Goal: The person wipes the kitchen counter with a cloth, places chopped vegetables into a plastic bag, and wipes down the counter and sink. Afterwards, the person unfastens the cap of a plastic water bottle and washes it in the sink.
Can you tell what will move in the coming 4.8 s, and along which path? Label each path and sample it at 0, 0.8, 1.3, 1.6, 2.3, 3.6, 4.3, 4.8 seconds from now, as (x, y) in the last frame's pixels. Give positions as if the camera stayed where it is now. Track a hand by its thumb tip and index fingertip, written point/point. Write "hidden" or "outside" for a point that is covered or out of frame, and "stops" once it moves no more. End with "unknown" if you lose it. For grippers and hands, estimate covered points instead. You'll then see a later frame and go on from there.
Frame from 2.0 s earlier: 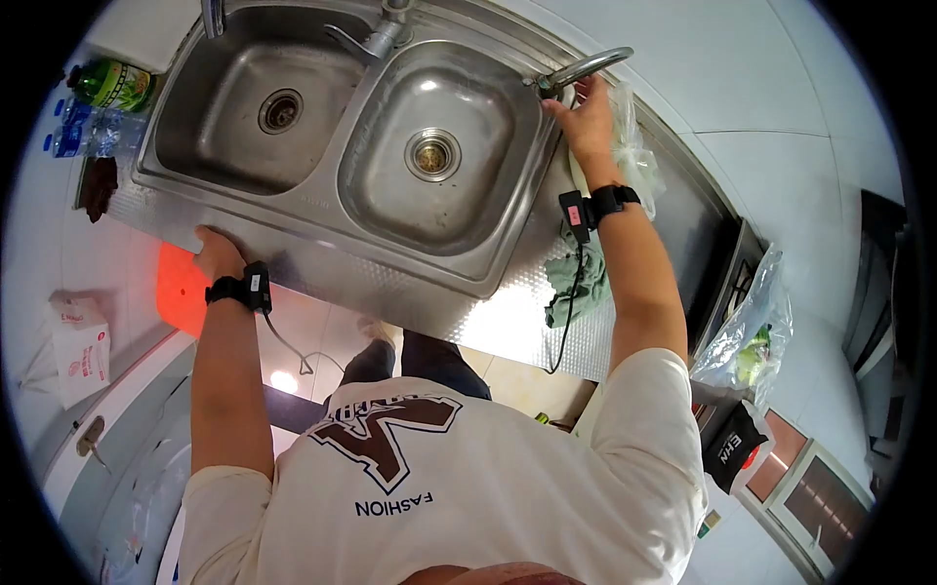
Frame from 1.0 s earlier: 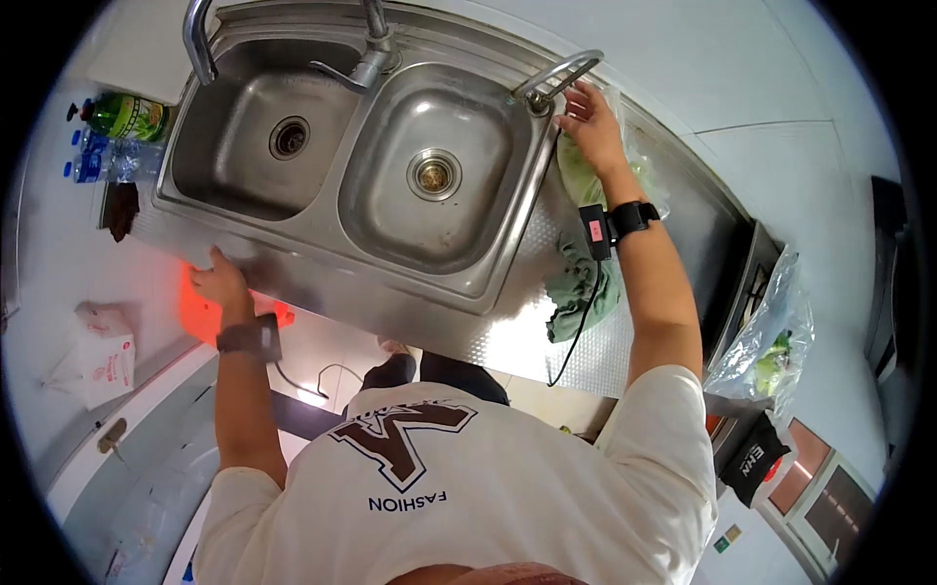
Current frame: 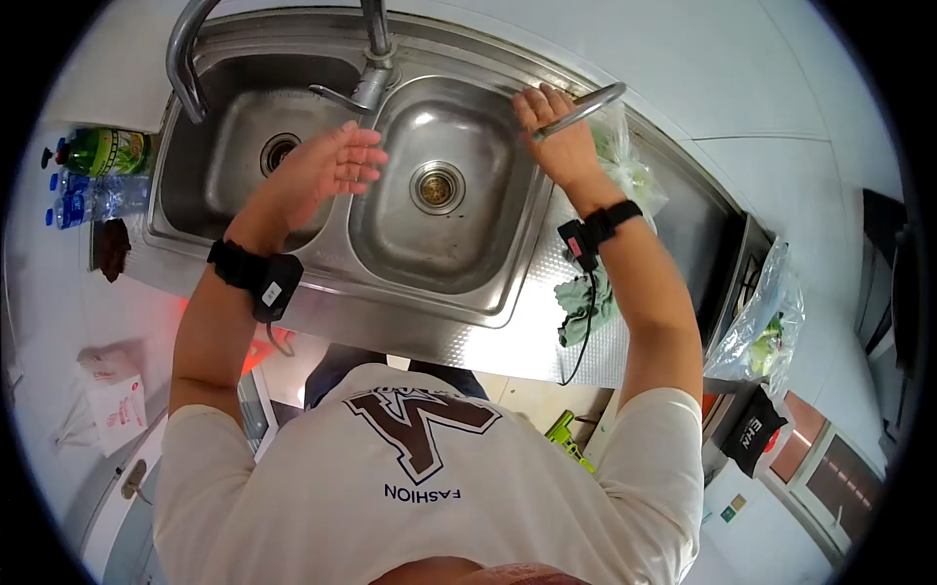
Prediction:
clear plastic water bottle with blue label: (92, 209) (92, 209) (92, 209) (92, 209) (92, 209) (92, 209) (99, 204) (210, 251)
blue bottle cap: (50, 216) (50, 216) (50, 216) (50, 216) (50, 216) (50, 216) (58, 213) (186, 278)
small chrome gooseneck faucet: (586, 107) (580, 81) (573, 77) (577, 78) (580, 114) stops
left hand: (349, 123)/(378, 142) (330, 179)/(355, 189) (330, 201)/(356, 208) (327, 212)/(351, 215) (307, 230)/(334, 230) (101, 264)/(112, 252) (90, 192)/(75, 211) (209, 278)/(187, 227)
right hand: (528, 124)/(520, 97) (523, 113)/(534, 113) (513, 140)/(509, 109) (516, 135)/(512, 98) (556, 192)/(545, 153) (569, 310)/(582, 279) (481, 389)/(511, 371) (267, 342)/(293, 302)

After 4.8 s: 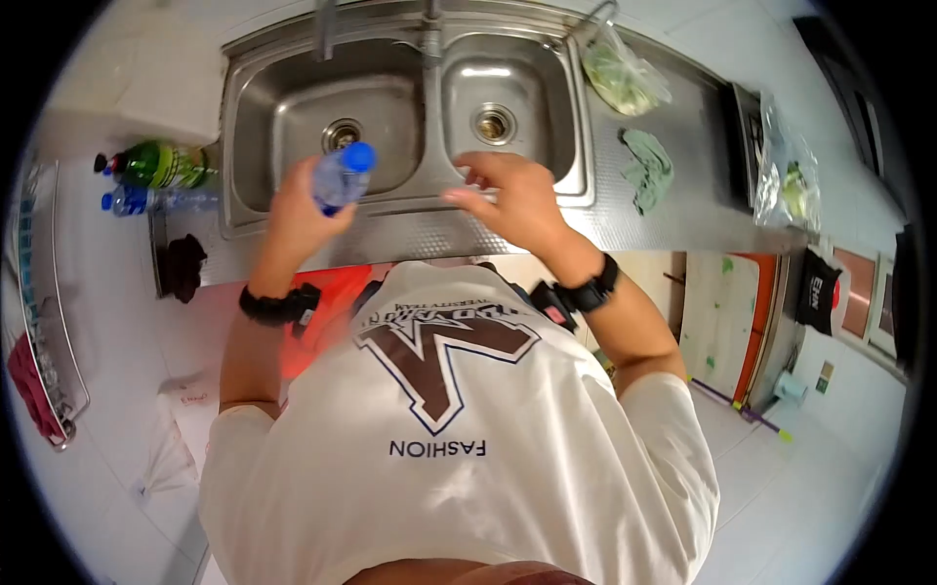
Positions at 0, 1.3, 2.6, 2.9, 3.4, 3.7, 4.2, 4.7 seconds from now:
clear plastic water bottle with blue label: (335, 184) (500, 173) (514, 161) (513, 190) (498, 178) (472, 182) (466, 190) (462, 174)
blue bottle cap: (359, 156) hidden hidden hidden hidden (580, 111) (612, 134) (627, 150)
left hand: (344, 200)/(316, 156) (514, 191)/(497, 154) (523, 181)/(503, 147) (535, 196)/(523, 161) (519, 186)/(506, 154) (498, 189)/(479, 163) (477, 206)/(467, 179) (475, 191)/(460, 167)
right hand: (448, 198)/(463, 162) (538, 129)/(536, 151) (539, 112)/(542, 132) (545, 125)/(547, 131) (536, 126)/(541, 129) (554, 120)/(541, 103) (591, 135)/(586, 123) (614, 145)/(605, 140)

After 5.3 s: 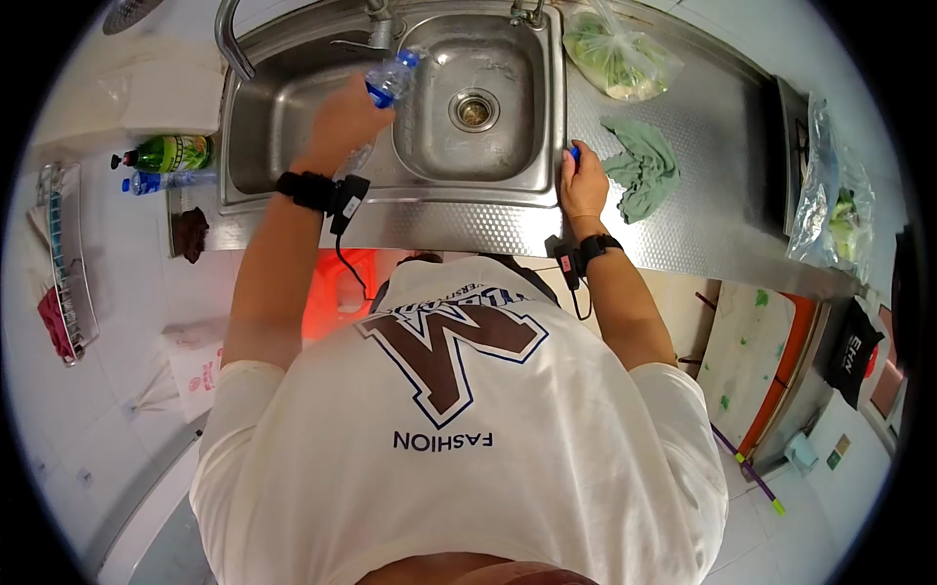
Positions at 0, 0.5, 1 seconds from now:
clear plastic water bottle with blue label: (375, 99) (339, 146) (380, 156)
left hand: (388, 111)/(365, 91) (356, 151)/(325, 131) (393, 169)/(377, 139)

